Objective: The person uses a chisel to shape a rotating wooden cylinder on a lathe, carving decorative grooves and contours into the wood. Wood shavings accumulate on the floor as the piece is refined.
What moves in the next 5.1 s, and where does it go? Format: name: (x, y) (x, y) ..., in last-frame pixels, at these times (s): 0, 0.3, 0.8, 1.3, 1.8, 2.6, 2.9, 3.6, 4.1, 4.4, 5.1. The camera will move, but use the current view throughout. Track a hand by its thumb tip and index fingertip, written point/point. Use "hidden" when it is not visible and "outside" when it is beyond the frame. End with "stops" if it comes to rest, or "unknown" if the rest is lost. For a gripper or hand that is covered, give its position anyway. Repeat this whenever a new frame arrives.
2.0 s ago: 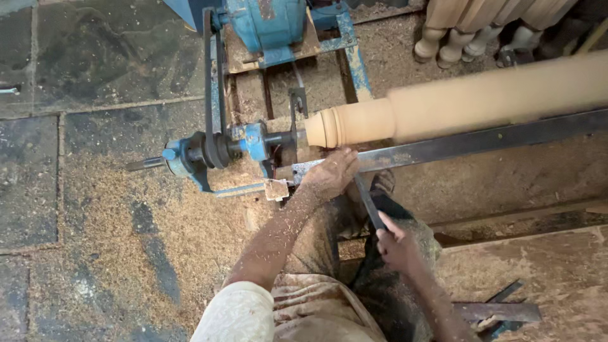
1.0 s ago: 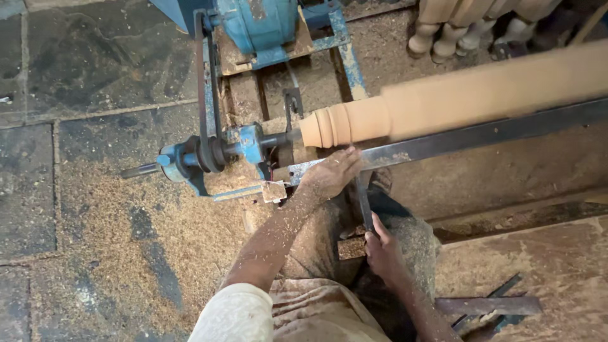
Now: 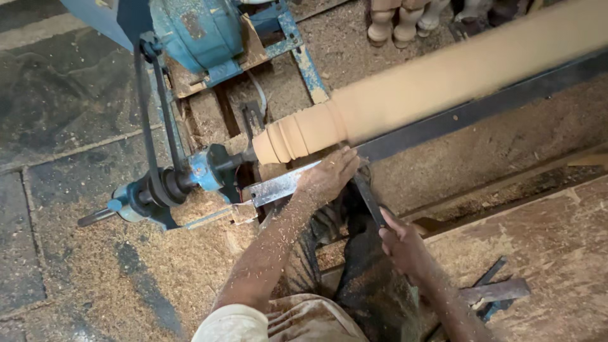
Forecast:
wide flat dark steel chisel: (369, 199) (365, 200) (363, 201) (367, 197) (356, 206) (367, 199) (360, 201) (364, 197) (365, 202) (357, 205) (356, 207)
right hand: (380, 233)/(384, 212) (371, 233)/(373, 210) (371, 235)/(370, 214) (379, 228)/(376, 205) (357, 236)/(361, 213) (377, 229)/(377, 204) (371, 230)/(368, 207) (376, 231)/(374, 208) (379, 232)/(377, 212) (365, 234)/(364, 215) (359, 236)/(360, 215)

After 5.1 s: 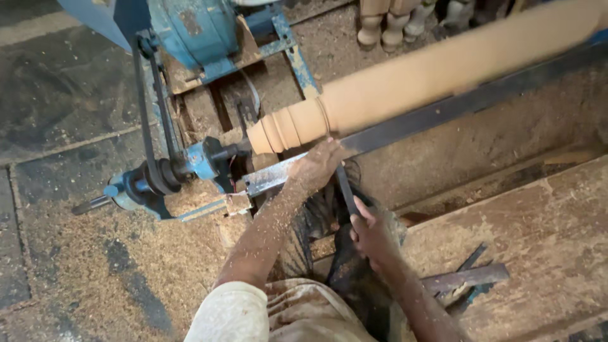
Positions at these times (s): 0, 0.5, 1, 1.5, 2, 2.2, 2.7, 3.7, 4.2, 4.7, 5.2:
wide flat dark steel chisel: (348, 192) (346, 189) (349, 183) (351, 183) (345, 187) (342, 187) (343, 186) (365, 161) (360, 181) (345, 190) (343, 189)
left hand: (334, 160)/(340, 147) (331, 157)/(346, 144) (333, 155)/(343, 141) (330, 155)/(340, 139) (332, 156)/(345, 144) (334, 155)/(336, 141) (331, 157)/(344, 145) (375, 184)/(375, 191) (331, 172)/(346, 151) (336, 166)/(338, 146) (337, 165)/(341, 143)
right hand: (352, 219)/(352, 200) (349, 216)/(349, 197) (355, 212)/(356, 194) (358, 211)/(359, 193) (348, 214)/(350, 195) (344, 211)/(347, 194) (344, 210)/(346, 192) (379, 216)/(377, 204) (381, 208)/(376, 199) (354, 219)/(352, 206) (348, 218)/(346, 202)

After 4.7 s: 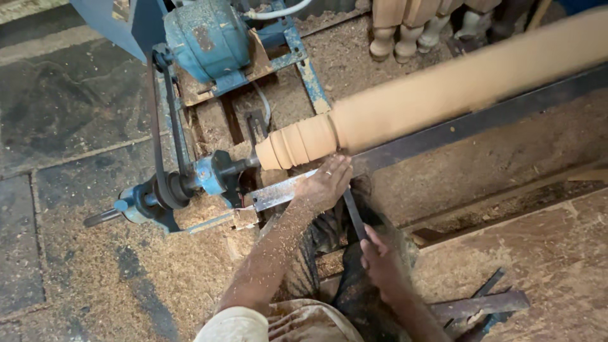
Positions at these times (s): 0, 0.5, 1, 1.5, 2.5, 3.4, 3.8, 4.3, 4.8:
wide flat dark steel chisel: (354, 213) (352, 211) (349, 213) (368, 204) (354, 211) (357, 207) (354, 208) (383, 223) (371, 238)
left hand: (346, 188)/(349, 167) (347, 186)/(351, 164) (349, 186)/(351, 163) (340, 188)/(352, 169) (338, 184)/(349, 165) (338, 182)/(349, 162) (338, 184)/(350, 164) (350, 210)/(354, 185) (350, 238)/(346, 232)
right hand: (363, 244)/(362, 229) (356, 242)/(355, 225) (350, 241)/(351, 224) (384, 234)/(381, 218) (357, 238)/(355, 221) (363, 235)/(360, 220) (360, 237)/(358, 220) (387, 271)/(385, 256) (366, 281)/(366, 268)

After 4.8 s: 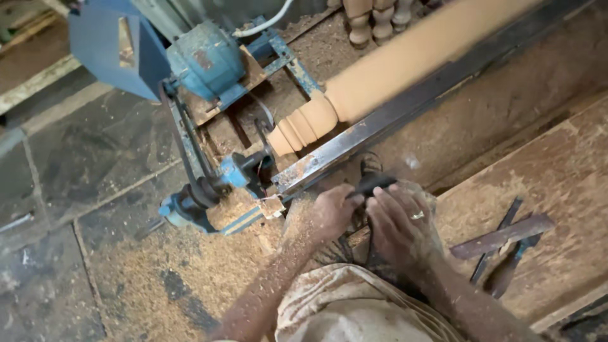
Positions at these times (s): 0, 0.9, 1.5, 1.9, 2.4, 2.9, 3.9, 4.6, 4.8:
wide flat dark steel chisel: (374, 186) (343, 192) (344, 189) (348, 185) (388, 196) (418, 269) hidden hidden hidden
narrow steel chisel: (496, 240) (496, 240) (496, 240) (496, 240) (496, 240) (496, 240) hidden (351, 185) (351, 179)
purplish-brown sandpaper strip: (501, 237) (501, 237) (501, 237) (501, 237) (501, 237) (501, 237) (518, 243) (510, 246) (510, 246)
left hand: (359, 198)/(354, 195) (352, 167)/(354, 147) (351, 165)/(354, 146) (354, 161)/(355, 140) (332, 181)/(328, 157) (253, 246)/(242, 227) (289, 231)/(280, 212) (338, 167)/(350, 147) (342, 163)/(354, 142)
right hand: (374, 214)/(370, 198) (340, 225)/(344, 209) (340, 216)/(348, 201) (346, 211)/(350, 196) (396, 221)/(399, 203) (428, 304)/(430, 295) (483, 275)/(484, 282) (354, 209)/(350, 204) (351, 203)/(352, 192)

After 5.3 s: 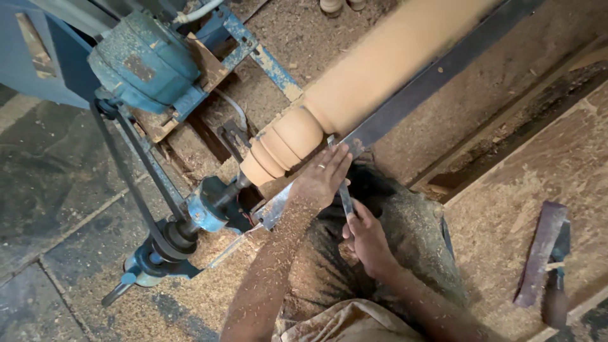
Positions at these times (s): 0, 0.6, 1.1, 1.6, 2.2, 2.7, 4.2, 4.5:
narrow steel chisel: (345, 198) (346, 197) (345, 197) (343, 196) (348, 199) (372, 185) (342, 206) (331, 208)
left hand: (349, 182)/(348, 154) (343, 180)/(347, 154) (343, 178)/(345, 153) (348, 177)/(344, 152) (349, 177)/(343, 152) (345, 176)/(344, 148) (342, 172)/(337, 149) (341, 173)/(336, 151)
right hand: (350, 216)/(344, 204) (347, 215)/(349, 195) (345, 217)/(347, 193) (342, 215)/(347, 193) (347, 217)/(345, 199) (379, 196)/(373, 174) (339, 214)/(346, 189) (327, 217)/(338, 192)

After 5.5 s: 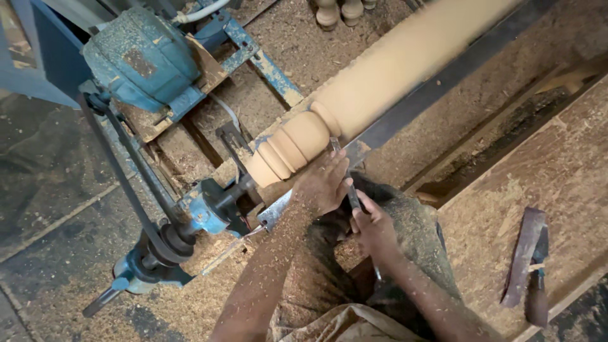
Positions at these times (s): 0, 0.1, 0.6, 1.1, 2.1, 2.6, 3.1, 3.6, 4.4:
narrow steel chisel: (354, 201) (358, 198) (368, 190) (375, 182) (356, 196) (342, 203) (326, 211) (319, 209) (345, 201)
left hand: (349, 181)/(345, 158) (350, 183)/(346, 158) (348, 187)/(349, 153) (347, 192)/(352, 155) (348, 184)/(340, 155) (342, 180)/(334, 154) (341, 179)/(331, 157) (338, 177)/(332, 155) (343, 177)/(338, 156)
right hand: (355, 212)/(353, 192) (360, 209)/(356, 188) (374, 202)/(368, 184) (384, 197)/(376, 178) (358, 211)/(357, 190) (342, 214)/(343, 192) (325, 218)/(330, 195) (319, 211)/(321, 197) (344, 212)/(345, 193)

